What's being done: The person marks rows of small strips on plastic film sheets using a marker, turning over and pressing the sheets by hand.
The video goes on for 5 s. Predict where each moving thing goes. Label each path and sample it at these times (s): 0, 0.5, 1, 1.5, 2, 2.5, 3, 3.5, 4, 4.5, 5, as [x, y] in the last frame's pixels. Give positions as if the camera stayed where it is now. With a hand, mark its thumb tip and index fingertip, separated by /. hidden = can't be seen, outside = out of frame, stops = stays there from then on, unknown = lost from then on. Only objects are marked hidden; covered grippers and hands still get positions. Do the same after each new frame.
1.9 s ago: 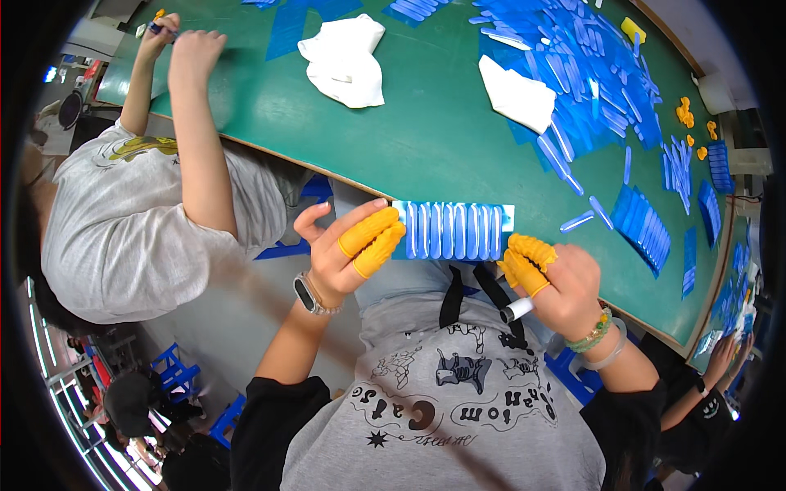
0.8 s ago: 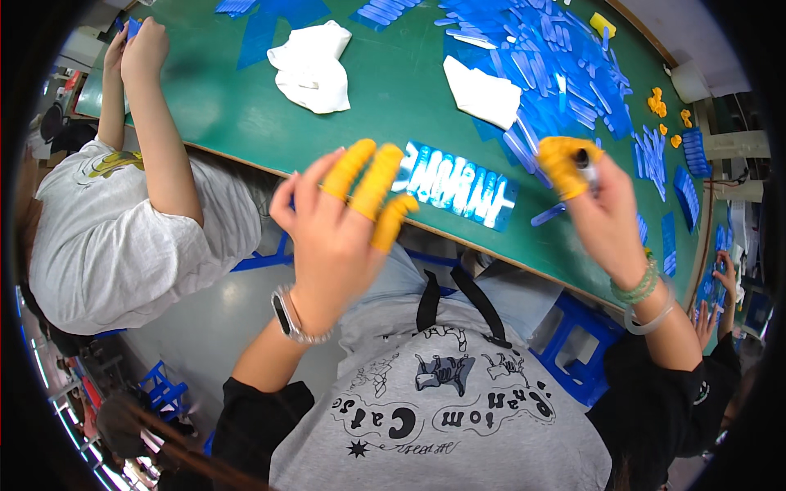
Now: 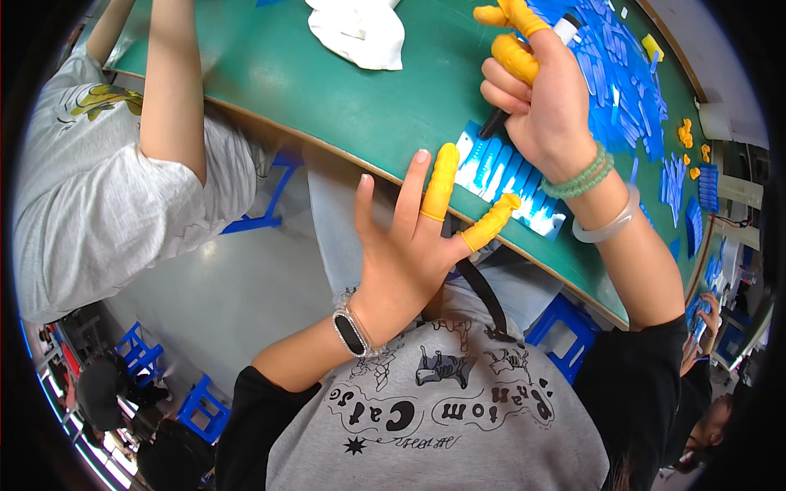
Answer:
black and white marker: [528, 79] [517, 98] [512, 127] [530, 107] [559, 106] [548, 117] [549, 115] [573, 105] [561, 143] [569, 127] [564, 146]
left hand: [456, 227]/[497, 207] [454, 229]/[494, 208] [446, 228]/[494, 209] [446, 232]/[495, 208] [447, 230]/[496, 207] [448, 231]/[491, 204] [444, 222]/[461, 179] [447, 222]/[472, 182] [430, 222]/[482, 190] stops
right hand: [508, 15]/[466, 9] [501, 41]/[462, 38] [490, 72]/[444, 70] [526, 30]/[487, 48] [555, 46]/[520, 35] [528, 59]/[485, 60] [545, 45]/[504, 59] [579, 36]/[543, 46] [548, 68]/[500, 94] [560, 73]/[524, 61] [560, 71]/[518, 87]

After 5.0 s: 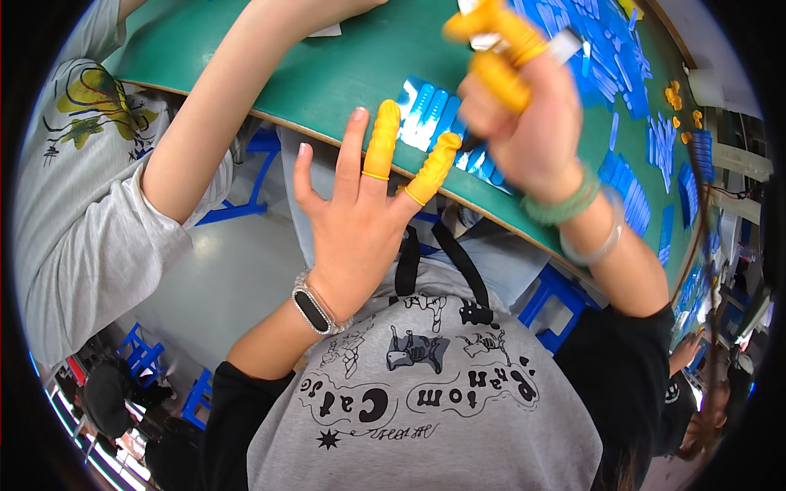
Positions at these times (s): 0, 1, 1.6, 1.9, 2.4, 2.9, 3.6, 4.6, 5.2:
black and white marker: [521, 90] [542, 77] [537, 82] [553, 82] [540, 106] [529, 112] [553, 99] [545, 116] [550, 78]
left hand: [389, 188]/[438, 155] [392, 192]/[446, 157] [398, 192]/[447, 158] [402, 190]/[447, 159] [407, 192]/[459, 157] [397, 192]/[458, 161] [435, 196]/[465, 160] [424, 194]/[469, 169] [419, 192]/[463, 160]
right hand: [507, 11]/[458, 31] [536, 12]/[493, 21] [531, 11]/[495, 21] [556, 26]/[518, 16] [524, 46]/[481, 44] [513, 44]/[464, 46] [542, 35]/[496, 41] [515, 61]/[478, 80] [537, 2]/[507, 24]

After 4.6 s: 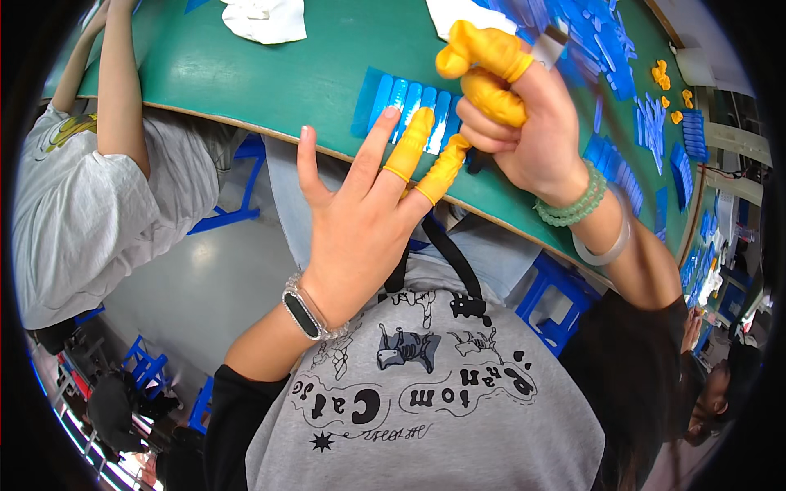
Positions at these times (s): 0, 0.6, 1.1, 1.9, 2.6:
blue film sheet with a row of strips: [424, 115] [426, 119] [422, 119] [536, 195] [612, 220]
black and white marker: [516, 101] [521, 62] [511, 69] [630, 237] [640, 278]
left hand: [402, 190]/[445, 162] [397, 189]/[439, 153] [398, 190]/[435, 154] [497, 202]/[494, 177] [593, 209]/[576, 195]
right hand: [480, 47]/[441, 70] outside/[470, 10] [479, 11]/[441, 23] [601, 237]/[609, 147] [627, 254]/[633, 247]

